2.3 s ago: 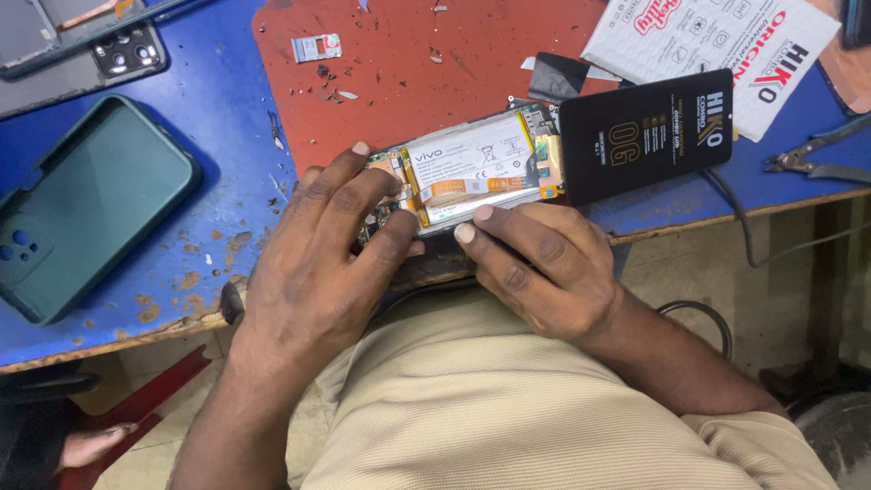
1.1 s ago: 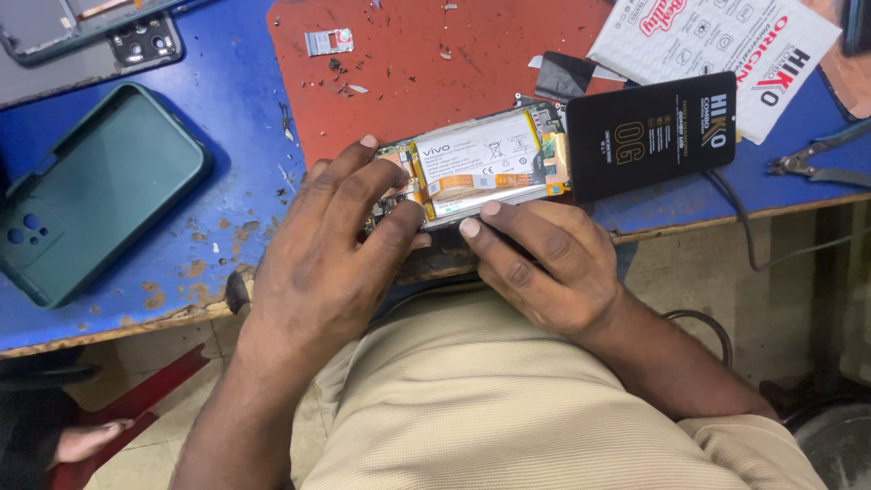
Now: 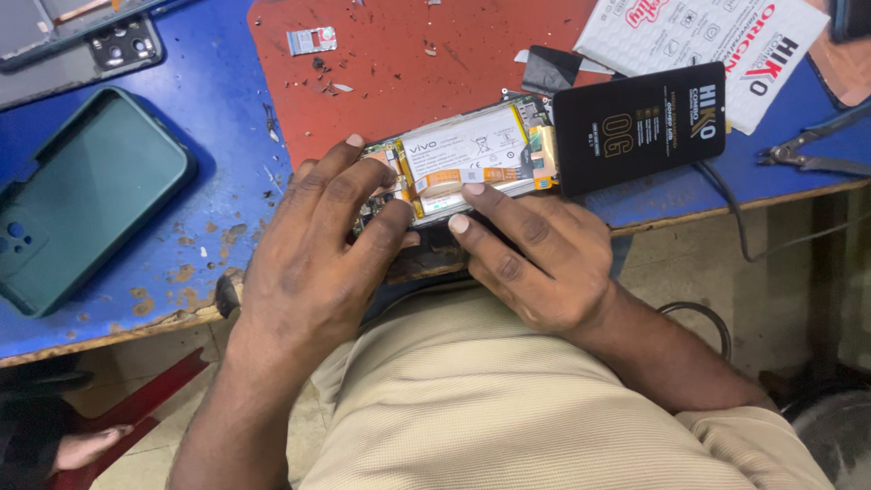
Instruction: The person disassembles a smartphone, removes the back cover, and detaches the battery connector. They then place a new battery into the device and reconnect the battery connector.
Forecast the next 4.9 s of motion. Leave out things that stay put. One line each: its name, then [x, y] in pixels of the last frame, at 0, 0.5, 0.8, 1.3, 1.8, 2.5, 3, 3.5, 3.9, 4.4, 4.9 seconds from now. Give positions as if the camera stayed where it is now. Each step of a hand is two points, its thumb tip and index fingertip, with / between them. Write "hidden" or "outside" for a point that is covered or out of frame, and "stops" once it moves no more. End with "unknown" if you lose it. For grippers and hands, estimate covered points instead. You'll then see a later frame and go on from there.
opened Vivo smartphone with exposed battery: [455, 161] [455, 161] [454, 166] [445, 166] [441, 177] [443, 176] stops
black HIKO replacement display: [640, 129] [640, 129] [640, 129] [629, 139] [618, 120] [476, 58] stops
black charging cable: [735, 208] [735, 208] [735, 208] [735, 208] [735, 208] [735, 208] [660, 154] [636, 162] stops
left hand: [414, 237]/[400, 206] [414, 240]/[400, 206] [411, 240]/[401, 209] [397, 234]/[393, 201] [400, 237]/[381, 180] [397, 241]/[374, 179] [400, 241]/[371, 180] [397, 241]/[370, 177] [398, 239]/[371, 173] [400, 234]/[369, 174] [404, 239]/[371, 187]
right hand: [473, 239]/[462, 219] [474, 239]/[466, 218] [476, 251]/[467, 231] [630, 204]/[642, 60] [606, 187]/[637, 28] [623, 41]/outside [616, 139]/[613, 121] [591, 156]/[583, 135] [586, 160]/[578, 136] [595, 154]/[609, 136] [579, 168]/[603, 136]

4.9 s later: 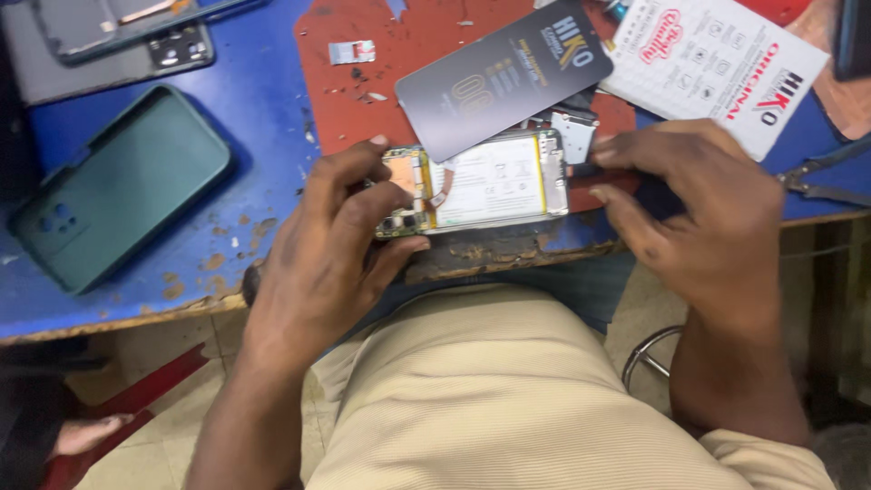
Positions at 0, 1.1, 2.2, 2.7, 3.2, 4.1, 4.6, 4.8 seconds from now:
black charging cable: [646, 177] [708, 178] stops
left hand: [424, 243]/[399, 191] [433, 229]/[422, 198] [428, 219]/[416, 193] stops
right hand: [592, 185]/[617, 156] [501, 199]/[506, 196] [489, 220]/[478, 214] [487, 225]/[478, 216] [488, 226]/[480, 214] [483, 221]/[480, 214] stops

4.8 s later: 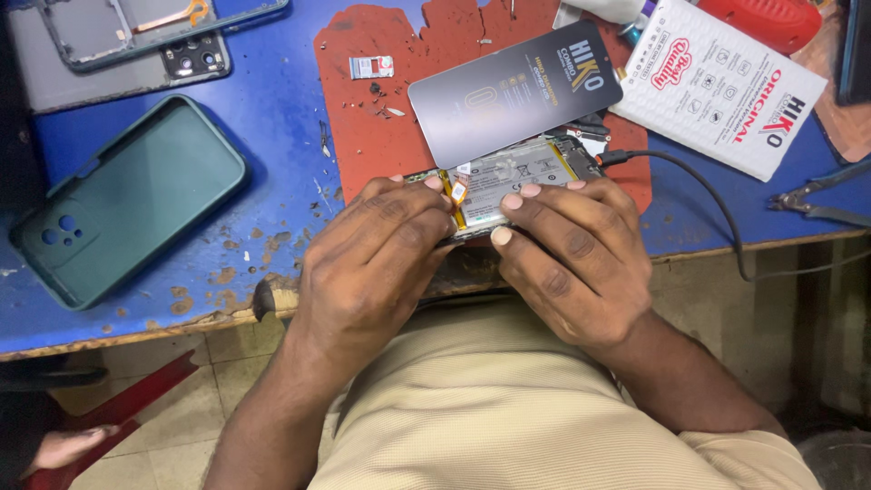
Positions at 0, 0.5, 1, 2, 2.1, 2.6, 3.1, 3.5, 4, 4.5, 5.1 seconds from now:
right hand: [499, 239]/[501, 230] [502, 240]/[501, 232] [502, 240]/[501, 232] [500, 241]/[502, 233] [502, 240]/[504, 235] [503, 242]/[502, 235] [502, 241]/[504, 233] [503, 241]/[505, 233] [513, 247]/[512, 245] [608, 120]/[614, 50] [566, 134]/[520, 15]

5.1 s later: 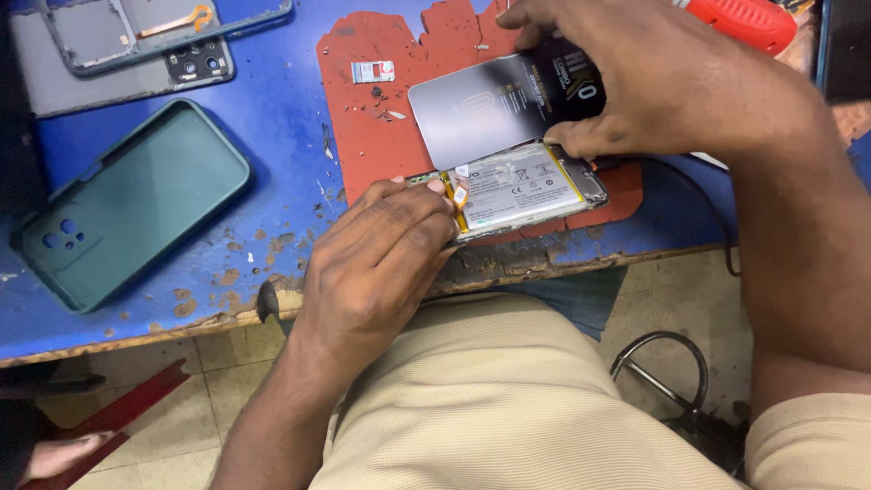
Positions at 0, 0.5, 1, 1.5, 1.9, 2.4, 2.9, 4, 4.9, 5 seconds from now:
opened Vivo smartphone with exposed battery: [499, 195] [500, 201] [493, 204] [497, 205] [501, 203] [503, 212] [502, 212] [503, 207] stops
black HIKO replacement display: [514, 103] [592, 96] [628, 171] [626, 141] [614, 147] [603, 150] [603, 150] [598, 139] [675, 151] [675, 152]
left hand: [451, 235]/[448, 218] [456, 236]/[448, 220] [454, 243]/[445, 228] [457, 247]/[448, 229] [458, 249]/[452, 239] [460, 248]/[451, 242] stops
right hand: [560, 135]/[516, 22] [624, 135]/[663, 20] [646, 232]/[754, 134] [652, 191]/[727, 19] [654, 189]/[676, 73] [768, 110]/[619, 115] [645, 79]/[517, 129] [640, 182]/[594, 75] [721, 203]/[677, 69] [720, 199]/[681, 67]

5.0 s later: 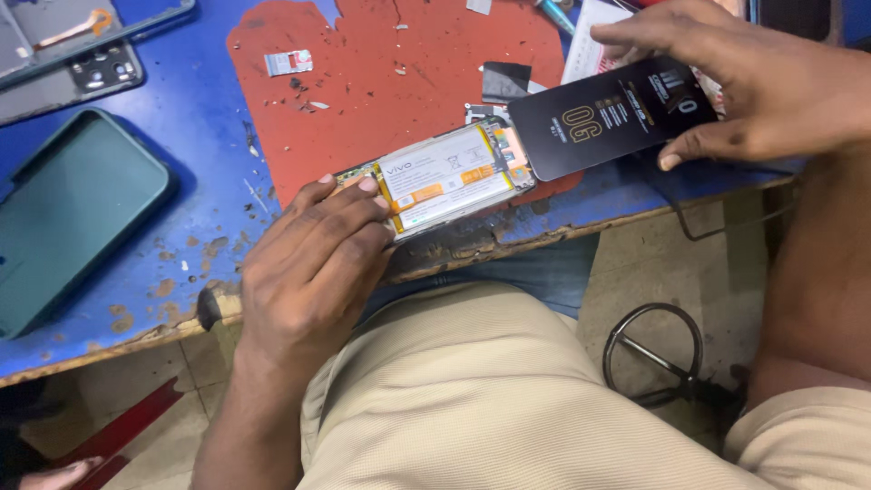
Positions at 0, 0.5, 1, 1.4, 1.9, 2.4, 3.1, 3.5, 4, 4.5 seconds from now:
black HIKO replacement display: [612, 117] [596, 117] [596, 117] [596, 117] [596, 117] [596, 117] [596, 117] [596, 117] [596, 117] [589, 130]
left hand: [394, 233]/[384, 230] [395, 231]/[383, 231] [397, 234]/[384, 231] [395, 235]/[384, 231] [392, 236]/[385, 232] [385, 259]/[387, 240] [381, 262]/[362, 210] [391, 260]/[365, 199] [385, 263]/[365, 204] [383, 262]/[356, 199]
right hand: [664, 161]/[608, 29] [695, 34]/[661, 18] [654, 39]/[516, 93] [640, 73]/[515, 99] [675, 231]/[610, 226] [568, 244]/[558, 246] [513, 256]/[515, 252] [486, 256]/[495, 251] [569, 228]/[563, 212] [598, 194]/[566, 83]

